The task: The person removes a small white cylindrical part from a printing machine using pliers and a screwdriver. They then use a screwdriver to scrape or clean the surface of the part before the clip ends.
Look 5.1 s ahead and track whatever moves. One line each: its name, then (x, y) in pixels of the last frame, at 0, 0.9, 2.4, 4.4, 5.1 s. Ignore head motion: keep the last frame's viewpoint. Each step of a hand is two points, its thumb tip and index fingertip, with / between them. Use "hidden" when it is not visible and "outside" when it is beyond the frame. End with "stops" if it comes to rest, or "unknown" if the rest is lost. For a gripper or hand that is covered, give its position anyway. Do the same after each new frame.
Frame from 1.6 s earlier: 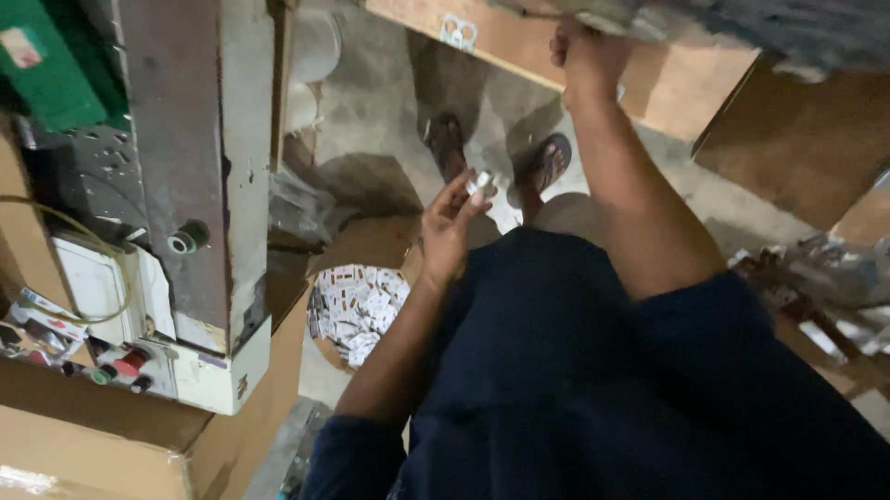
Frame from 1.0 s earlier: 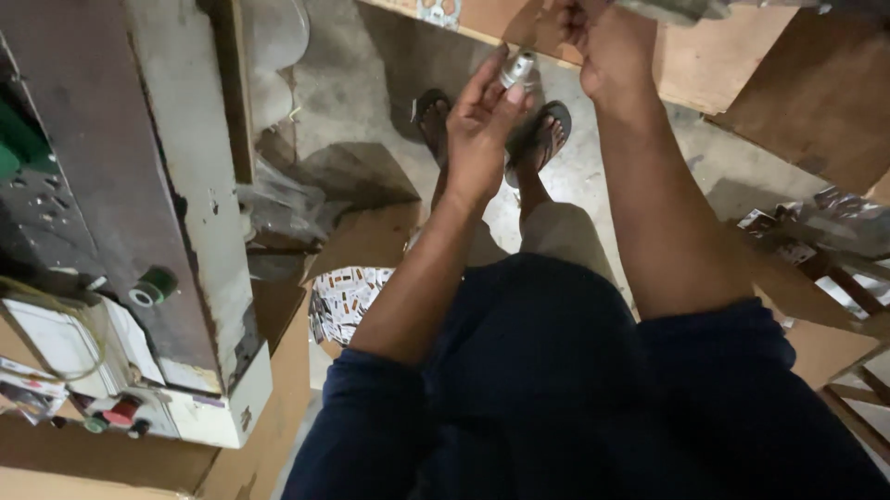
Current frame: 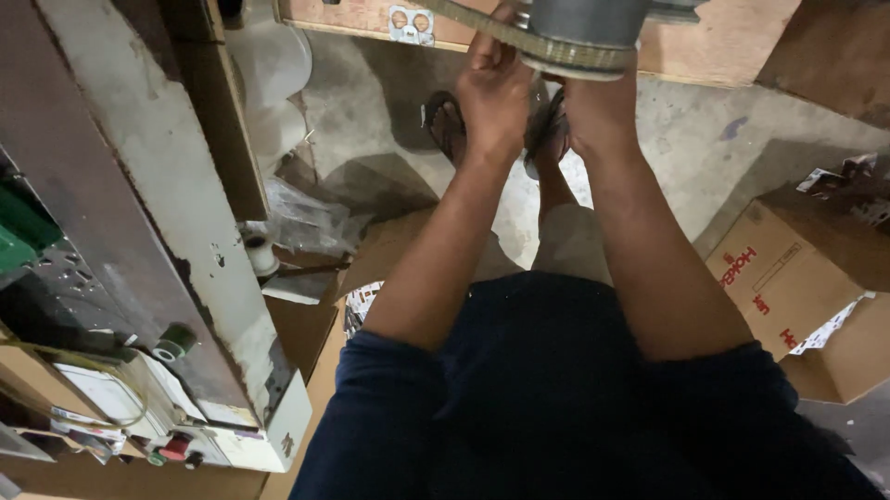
left hand: (535, 47)/(515, 5) (545, 38)/(539, 21) (563, 36)/(550, 17) (90, 397)/(78, 344) (96, 382)/(89, 333)
right hand: (560, 39)/(560, 33) (564, 59)/(563, 56) (569, 45)/(577, 22) outside outside

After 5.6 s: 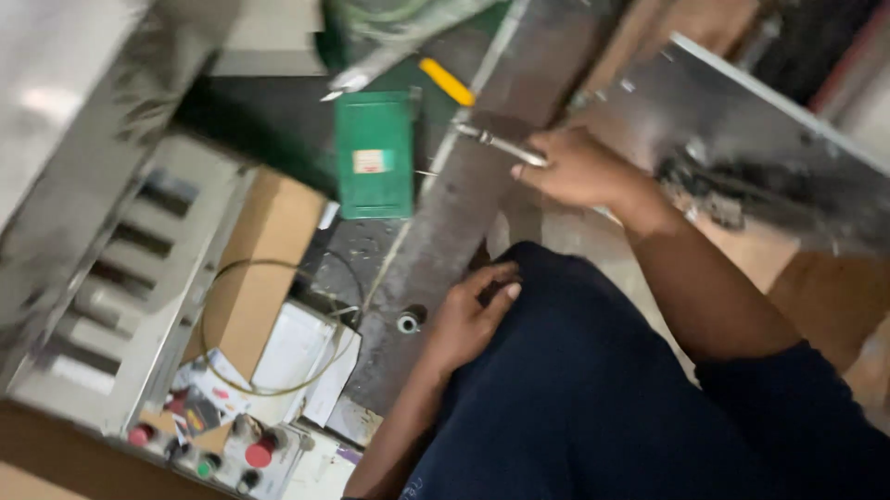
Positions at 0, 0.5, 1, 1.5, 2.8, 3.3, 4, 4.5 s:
silver locking pliers: (509, 147) (672, 291) (677, 256) (678, 246) (674, 240) (673, 254) (666, 259) (674, 244)
left hand: (512, 289)/(510, 269) (612, 228)/(606, 230) (644, 202)/(647, 206) (638, 206)/(641, 210) (652, 197)/(652, 201) (638, 199)/(644, 198) stops
right hand: (518, 169)/(536, 165) (698, 324)/(706, 292) (698, 280)/(708, 251) (694, 270)/(708, 242) (695, 264)/(698, 240) (704, 268)/(705, 241) (698, 265)/(695, 236) (705, 263)/(699, 238)

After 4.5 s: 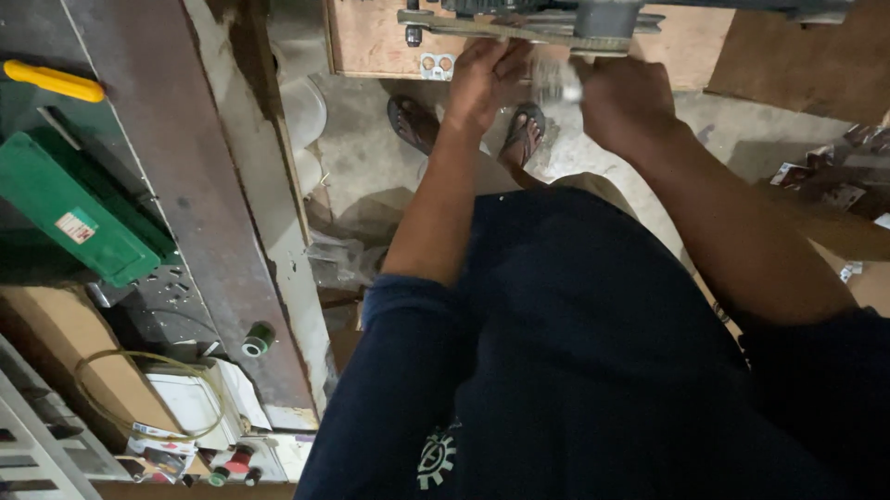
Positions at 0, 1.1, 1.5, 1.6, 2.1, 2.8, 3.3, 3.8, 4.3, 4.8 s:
silver locking pliers: (562, 82) (570, 83) (560, 93) (562, 73) (555, 87) (560, 87) (558, 81) (588, 140) (591, 149) (571, 153)
left hand: (497, 39)/(508, 31) (521, 43)/(521, 24) (522, 40)/(521, 20) (522, 42)/(524, 23) (477, 43)/(494, 30) (454, 67)/(461, 57) (444, 95)/(452, 66) (526, 63)/(527, 50) (502, 62)/(502, 55) (486, 65)/(488, 53)
right hand: (594, 102)/(578, 68) (599, 114)/(589, 74) (586, 109)/(575, 61) (594, 105)/(577, 62) (582, 101)/(570, 71) (568, 79)/(574, 65) (563, 85)/(567, 70) (615, 159)/(610, 139) (602, 169)/(595, 150) (587, 179)/(585, 177)

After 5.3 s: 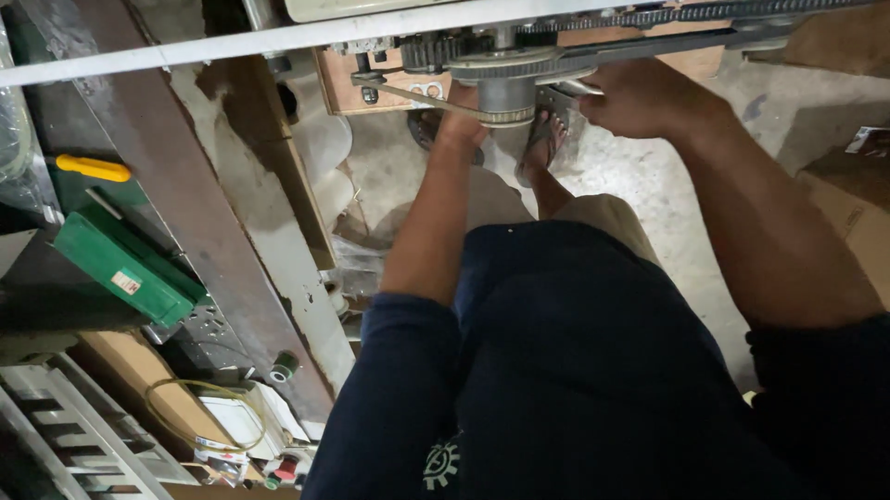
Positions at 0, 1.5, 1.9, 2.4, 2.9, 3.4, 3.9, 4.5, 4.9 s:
small silver-white cylindrical part: hidden hidden hidden (537, 34) (528, 15) (525, 15) (518, 65) (520, 30) (521, 26)
silver locking pliers: (572, 89) (565, 109) (612, 132) (687, 92) (789, 50) (808, 23) (794, 41) stops
left hand: (489, 73)/(494, 65) (484, 78)/(486, 65) (519, 61)/(518, 52) (529, 52)/(540, 39) (535, 31)/(514, 26) (534, 29)/(505, 31) (530, 71)/(500, 70) (535, 35)/(499, 37) (536, 31)/(501, 35)
right hand: (585, 110)/(582, 90) (573, 127)/(588, 121) (643, 141)/(642, 165) (723, 122)/(715, 102) (859, 63)/(806, 35) (879, 40)/(828, 13) (862, 56)/(821, 27) stops

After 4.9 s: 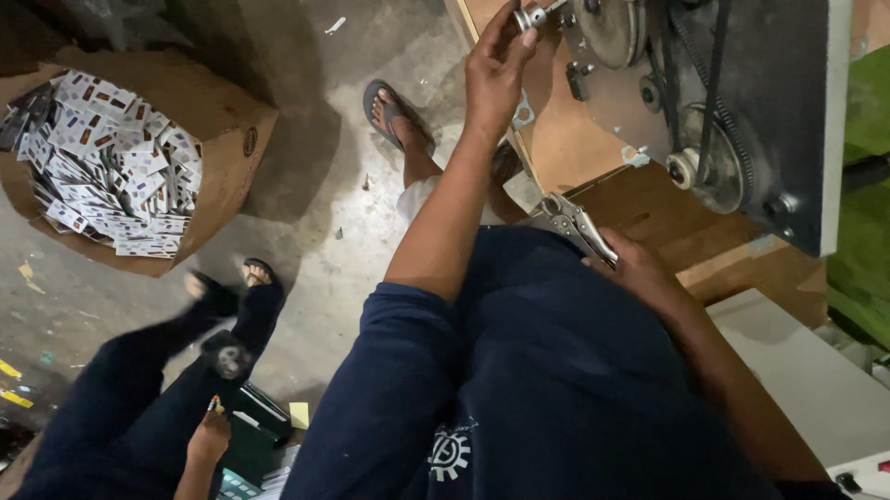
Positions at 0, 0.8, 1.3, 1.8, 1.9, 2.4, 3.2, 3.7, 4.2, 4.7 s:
small silver-white cylindrical part: (530, 18) (534, 20) (537, 21) (514, 27) hidden hidden hidden hidden (454, 77) hidden
silver locking pliers: (578, 229) (575, 227) (582, 215) (541, 205) (524, 185) (473, 74) (495, 55) (475, 60) (457, 93) (445, 103)
left hand: (532, 35)/(514, 2) (539, 35)/outside (524, 26)/(522, 4) (503, 24)/(510, 16) (497, 19)/(505, 21) (487, 16)/(489, 29) (485, 1)/(489, 14) (478, 7)/(490, 15) (462, 48)/(470, 53) (485, 17)/(491, 30)
right hand: (584, 263)/(588, 234) (585, 258)/(585, 230) (587, 246)/(596, 219) (547, 227)/(551, 211) (524, 211)/(533, 200) (460, 113)/(499, 95) (503, 92)/(521, 76) (483, 100)/(504, 91) (469, 125)/(479, 102) (447, 140)/(468, 93)

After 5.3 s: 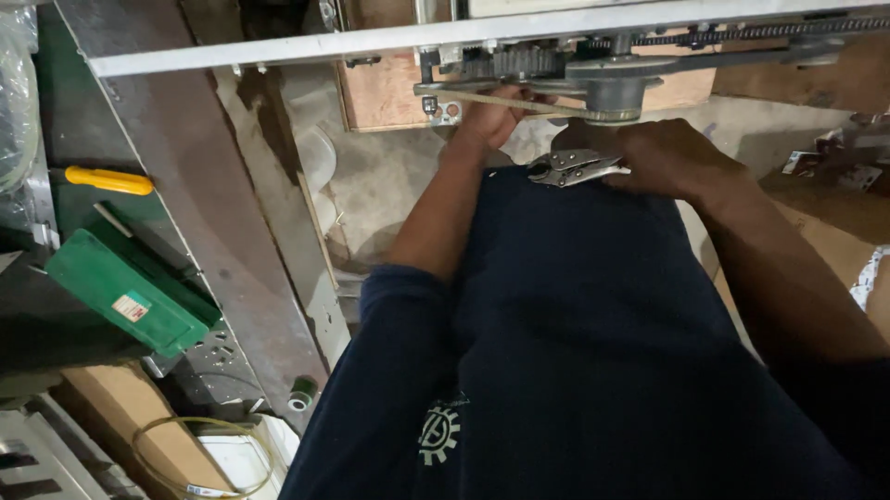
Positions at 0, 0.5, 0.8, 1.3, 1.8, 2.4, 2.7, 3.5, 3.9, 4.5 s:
silver locking pliers: (577, 168) (573, 153) (573, 142) (569, 151) (575, 114) (567, 139) (568, 124) (561, 113) (556, 136) (559, 111)
left hand: (526, 79)/(541, 77) (537, 100)/(546, 98) (540, 92)/(550, 88) (531, 74)/(540, 67) (535, 70)/(542, 63) (535, 64)/(546, 50) (539, 67)/(547, 50) (525, 87)/(531, 71) (514, 75)/(516, 61) (517, 79)/(519, 62)
right hand: (610, 179)/(599, 150) (603, 172)/(589, 137) (602, 161)/(591, 127) (602, 170)/(577, 133) (596, 144)/(594, 98) (594, 148)/(578, 104) (597, 149)/(580, 103) (582, 152)/(573, 109) (581, 161)/(566, 113) (587, 148)/(577, 94)

